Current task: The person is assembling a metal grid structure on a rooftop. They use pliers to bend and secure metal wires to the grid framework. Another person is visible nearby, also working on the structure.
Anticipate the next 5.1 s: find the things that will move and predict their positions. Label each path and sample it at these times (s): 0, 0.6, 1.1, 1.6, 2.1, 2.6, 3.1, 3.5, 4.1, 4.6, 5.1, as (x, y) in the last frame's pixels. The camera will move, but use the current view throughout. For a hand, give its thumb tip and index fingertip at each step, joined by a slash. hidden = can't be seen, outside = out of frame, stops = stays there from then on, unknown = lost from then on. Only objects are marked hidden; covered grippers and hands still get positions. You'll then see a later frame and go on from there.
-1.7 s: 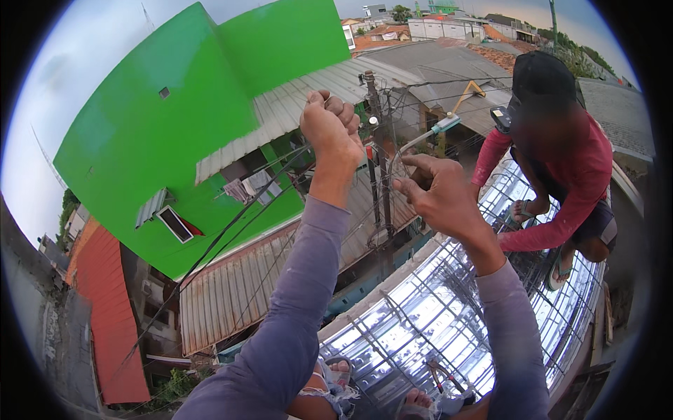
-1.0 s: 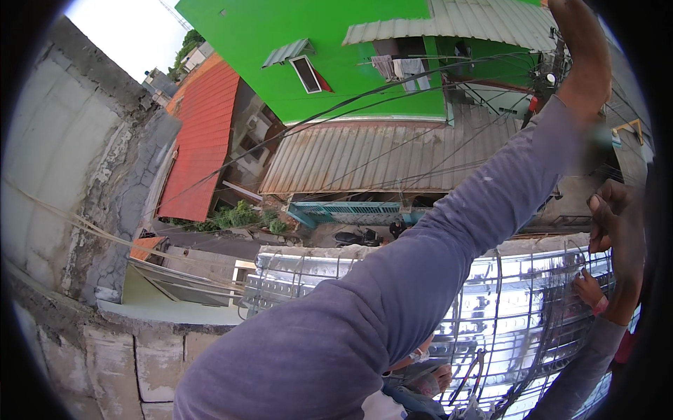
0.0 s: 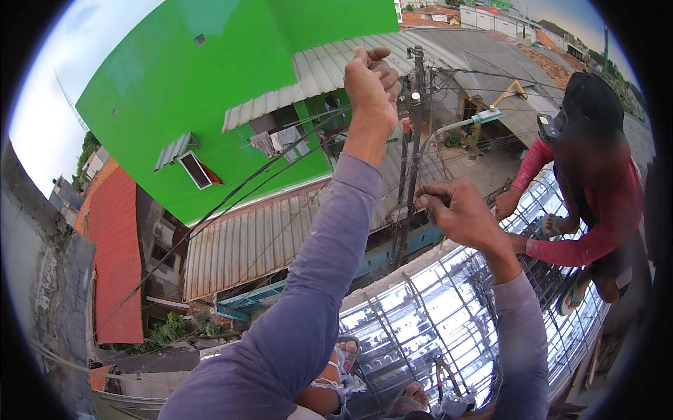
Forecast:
thin piece of tie wire: (408, 152) (429, 135) (432, 117) (513, 130) (496, 151) (470, 149) (464, 159) (457, 160) (454, 148) (431, 142) (473, 114)
left hand: (356, 48)/(385, 52) (340, 48)/(366, 42) (364, 65)/(374, 59) (482, 115)/(494, 121) (492, 114)/(506, 126) (448, 106)/(454, 108) (465, 94)/(472, 103) (449, 95)/(453, 100) (455, 71)/(462, 88) (416, 63)/(420, 69) (472, 42)/(487, 61)
right hand: (426, 197)/(423, 197) (482, 171)/(474, 175) (477, 138)/(463, 122) (545, 129)/(529, 131) (501, 165)/(492, 180) (482, 162)/(476, 173) (465, 172)/(458, 184) (458, 174)/(457, 171) (449, 164)/(445, 177) (434, 164)/(436, 187) (493, 137)/(480, 134)

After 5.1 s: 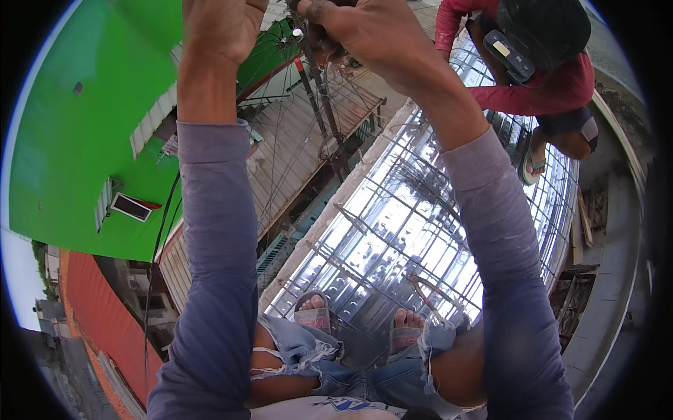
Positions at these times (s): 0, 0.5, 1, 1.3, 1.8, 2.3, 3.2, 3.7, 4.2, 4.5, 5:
thin piece of tie wire: (280, 8) (288, 104) (296, 164) (300, 188) (324, 254) (340, 245) (352, 238) (333, 241) (323, 233) (325, 225) (348, 215)
right hand: (314, 17)/(304, 23) outside/(326, 5) (317, 58)/(316, 68) (313, 198)/(320, 204) (329, 252)/(331, 262) (345, 249)/(346, 257) (358, 244)/(360, 248) (341, 250)/(342, 252) (333, 240)/(334, 238) (338, 232)/(337, 232) (389, 205)/(388, 203)

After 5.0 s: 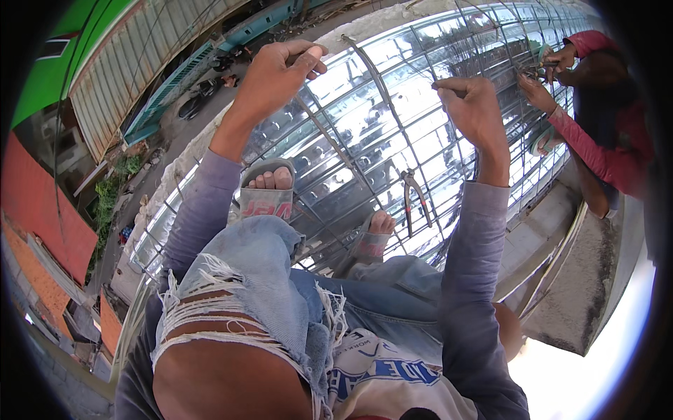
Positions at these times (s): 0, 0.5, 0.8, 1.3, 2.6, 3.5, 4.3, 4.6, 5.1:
metal pliers with reddish handles: (413, 196) (413, 196) (413, 196) (413, 196) (413, 196) (413, 196) (408, 199) (411, 179) (440, 170)
thin piece of tie wire: (376, 67) (368, 79) (369, 82) (388, 70) (369, 71) (381, 76) (377, 88) (375, 85) (381, 100)
left hand: (323, 53)/(325, 56) (340, 74)/(341, 65) (346, 79)/(348, 73) (368, 72)/(362, 64) (369, 78)/(349, 57) (373, 73)/(366, 76) (376, 82)/(366, 80) (376, 81)/(368, 74) (377, 99)/(370, 94)
right hand: (445, 91)/(437, 83) (407, 85)/(398, 82) (398, 86)/(389, 85) (403, 73)/(403, 74) (365, 59)/(371, 64) (390, 77)/(394, 79) (400, 192)/(409, 184) (410, 196)/(422, 183) (435, 177)/(434, 174)

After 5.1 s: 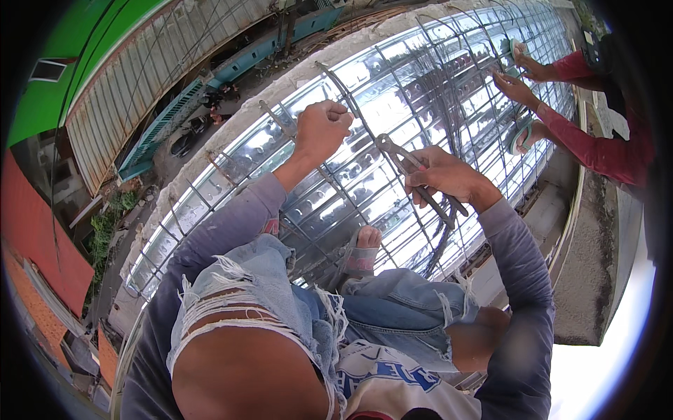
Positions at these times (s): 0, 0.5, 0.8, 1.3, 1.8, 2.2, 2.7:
metal pliers with reddish handles: (414, 174) (396, 103) (386, 97) (381, 71) (373, 73) (393, 104) (379, 123)
thin piece of tie wire: (353, 118) (357, 113) (357, 110) (358, 104) (354, 102) (358, 105) (348, 97)
left hand: (349, 117)/(344, 114) (361, 120)/(357, 118) (366, 119)/(361, 118) (373, 117)/(366, 116) (369, 115)/(364, 114) (360, 108)/(361, 118) (338, 78)/(333, 68)
right hand: (408, 180)/(408, 178) (410, 114)/(399, 104) (417, 103)/(386, 80) (391, 77)/(376, 63) (389, 72)/(390, 64) (385, 103)/(419, 114) (380, 132)/(401, 151)

